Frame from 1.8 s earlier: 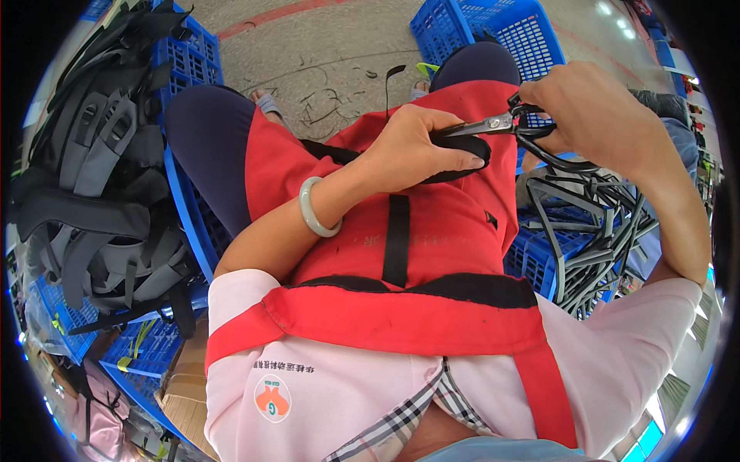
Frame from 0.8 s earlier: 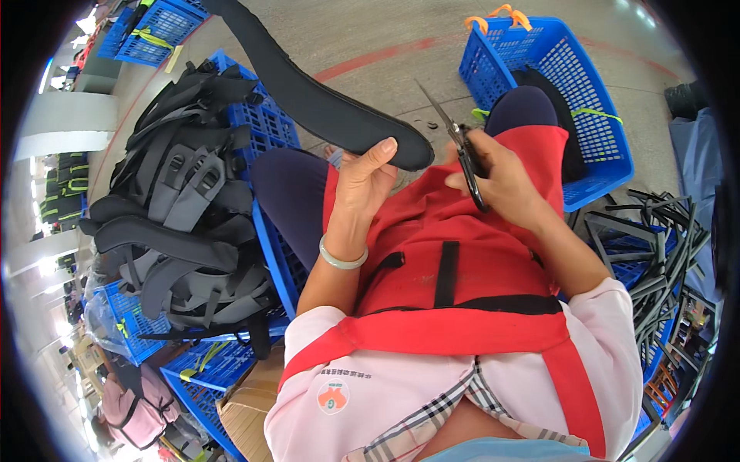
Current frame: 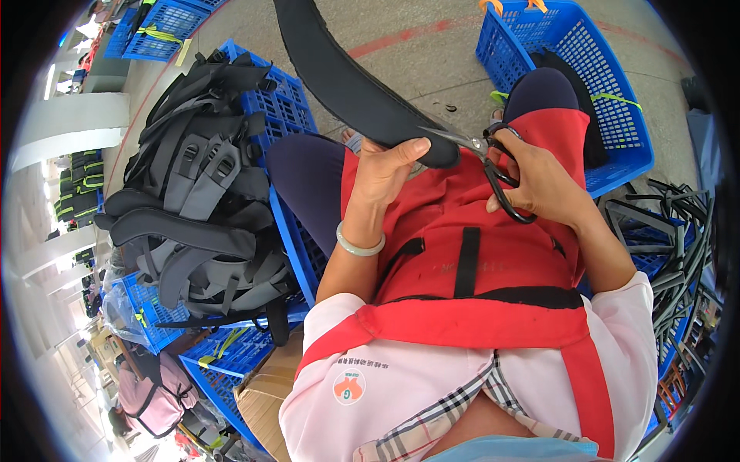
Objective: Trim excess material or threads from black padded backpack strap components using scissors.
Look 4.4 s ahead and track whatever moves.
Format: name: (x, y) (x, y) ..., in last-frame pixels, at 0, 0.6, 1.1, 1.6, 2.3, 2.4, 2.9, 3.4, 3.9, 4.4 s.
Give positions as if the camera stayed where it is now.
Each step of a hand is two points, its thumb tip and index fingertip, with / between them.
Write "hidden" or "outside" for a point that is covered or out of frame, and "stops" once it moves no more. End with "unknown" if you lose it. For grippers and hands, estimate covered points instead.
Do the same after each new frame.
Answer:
black-handled metal scissors: (484, 151) (476, 153) (463, 147) (464, 143) (455, 137) (455, 139) (456, 139) (472, 122) (480, 189) (486, 160)
black padded shoulder strap: (341, 83) (350, 85) (348, 83) (361, 91) (354, 88) (352, 86) (358, 90) (357, 85) (356, 104) (358, 101)
left hand: (426, 141)/(414, 121) (398, 128)/(398, 111) (415, 135)/(408, 117) (395, 125)/(393, 106) (406, 127)/(400, 112) (405, 126)/(400, 112) (408, 131)/(403, 115) (413, 133)/(411, 116) (362, 104)/(369, 104) (378, 110)/(373, 102)
right hand: (483, 210)/(501, 157) (471, 194)/(489, 159) (458, 199)/(476, 153) (459, 181)/(474, 145) (464, 173)/(466, 140) (465, 169)/(468, 142) (465, 179)/(467, 136) (460, 152)/(465, 146) (494, 187)/(490, 173) (488, 185)/(494, 167)

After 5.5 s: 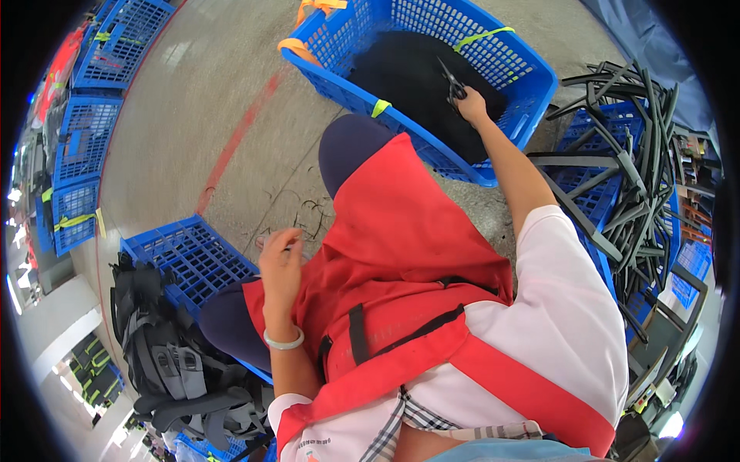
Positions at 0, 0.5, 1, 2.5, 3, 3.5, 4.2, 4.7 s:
black-handled metal scissors: (453, 84) (432, 88) (313, 87) (260, 293) (276, 308) (271, 312) (268, 310) (265, 313)
black padded shoulder strap: (196, 411) (196, 411) (178, 418) (192, 356) (195, 361) (195, 361) (193, 372) (198, 372)
left hand: (295, 243)/(295, 234) (258, 271)/(252, 261) (213, 392)/(204, 416) (239, 339)/(228, 337) (229, 352)/(219, 347) (237, 346)/(227, 345) (222, 353)/(212, 353) (231, 353)/(220, 351)
right hand: (446, 98)/(456, 97) (424, 93)/(422, 88) (318, 99)/(317, 84) (288, 318)/(278, 297) (298, 338)/(283, 299) (294, 341)/(274, 301) (291, 341)/(273, 301) (290, 349)/(271, 302)

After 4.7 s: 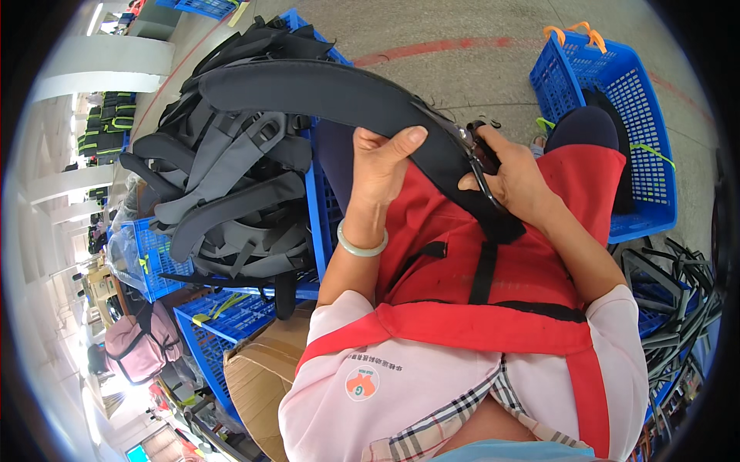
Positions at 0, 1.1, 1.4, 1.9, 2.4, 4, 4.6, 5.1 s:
black-handled metal scissors: (468, 141) (467, 146) (471, 145) (470, 128) (477, 122) (511, 89) (540, 141) (556, 153)
black padded shoulder strap: (370, 102) (376, 112) (377, 110) (377, 102) (390, 101) (472, 138) (478, 150) (486, 163)
left hand: (419, 129)/(413, 116) (404, 131)/(400, 110) (415, 129)/(401, 116) (406, 116)/(391, 97) (430, 120)/(416, 101) (483, 131)/(484, 115) (489, 133)/(490, 119) (500, 150)/(504, 135)
right hand: (456, 189)/(475, 141) (461, 194)/(473, 147) (463, 195)/(476, 151) (465, 184)/(476, 130) (470, 175)/(484, 129) (486, 109)/(500, 119) (531, 190)/(553, 137) (552, 202)/(566, 159)

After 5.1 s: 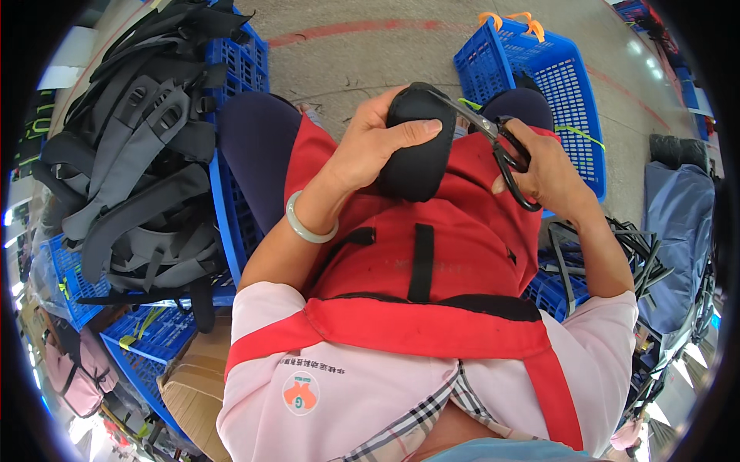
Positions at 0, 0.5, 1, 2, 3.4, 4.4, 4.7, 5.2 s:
black-handled metal scissors: (494, 132) (506, 140) (518, 146) (525, 151) (518, 108) (471, 131) (465, 132) (464, 94)
black padded shoulder strap: (417, 141) (421, 152) (438, 163) (452, 190) (439, 164) (409, 130) (408, 135) (437, 135)
left hand: (435, 127)/(440, 111) (444, 139)/(451, 125) (459, 161)/(466, 143) (474, 195)/(492, 175) (456, 161)/(467, 145) (417, 108)/(420, 95) (417, 112)/(419, 99) (435, 93)/(445, 82)
right hand: (489, 182)/(504, 138) (507, 191)/(518, 161) (516, 190)/(531, 156) (543, 180)/(542, 127) (528, 154)/(532, 120) (455, 180)/(478, 133) (450, 179)/(475, 142) (443, 124)/(457, 112)

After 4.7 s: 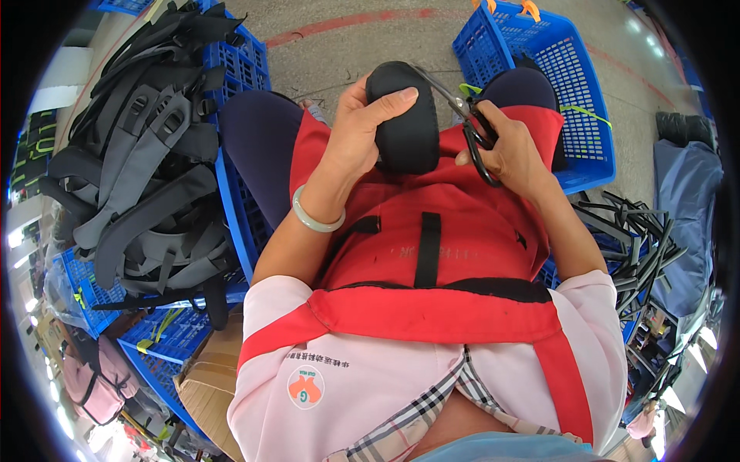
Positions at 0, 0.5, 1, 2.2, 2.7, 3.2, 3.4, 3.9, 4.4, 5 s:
black-handled metal scissors: (465, 112) (459, 74) (547, 82) (458, 127) (456, 128) (452, 131) (453, 131) (450, 131) (448, 135) (443, 134)
black padded shoulder strap: (406, 118) (435, 116) (410, 82) (319, 57) (320, 61) (316, 64) (312, 62) (316, 62) (322, 64) (329, 62)
left hand: (412, 94)/(414, 82) (429, 74)/(439, 64) (324, 63)/(342, 57) (388, 95)/(380, 70) (387, 100)/(381, 79) (377, 99)/(373, 73) (378, 102)/(372, 77) (389, 111)/(378, 89) (391, 118)/(381, 96) (381, 107)/(369, 86)
right hand: (453, 161)/(476, 123) (440, 105)/(453, 92) (497, 83)/(505, 77) (450, 183)/(467, 136) (451, 186)/(465, 147) (444, 189)/(461, 151) (447, 191)/(465, 152) (445, 185)/(466, 148) (445, 182)/(464, 153) (440, 186)/(458, 142)

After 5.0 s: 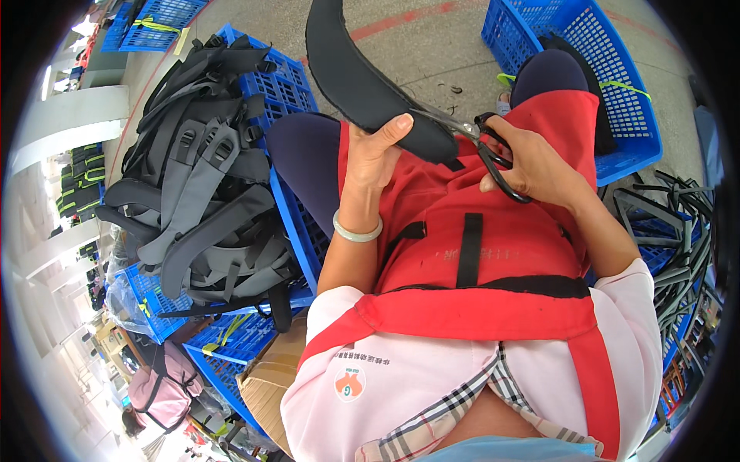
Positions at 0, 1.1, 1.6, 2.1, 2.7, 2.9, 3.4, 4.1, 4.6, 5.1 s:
black-handled metal scissors: (475, 135) (467, 135) (461, 128) (462, 126) (459, 120) stops
black padded shoulder strap: (353, 83) (356, 84) (352, 82) (366, 87) (360, 83) (351, 80) (363, 85) (361, 83) (374, 90) (369, 90)
left hand: (410, 118)/(395, 99) (396, 111)/(391, 90) (401, 114)/(394, 95) (390, 106)/(387, 89) (398, 113)/(394, 94) (396, 114)/(394, 96) (391, 102)/(385, 84) (399, 111)/(393, 91) (390, 105)/(388, 86) (396, 109)/(389, 90)
right hand: (478, 187)/(493, 140) (467, 180)/(479, 142) (468, 165)/(475, 133) (470, 156)/(476, 130) (472, 154)/(472, 116) (468, 154)/(471, 128) (472, 148)/(477, 121) (466, 147)/(470, 120) stops

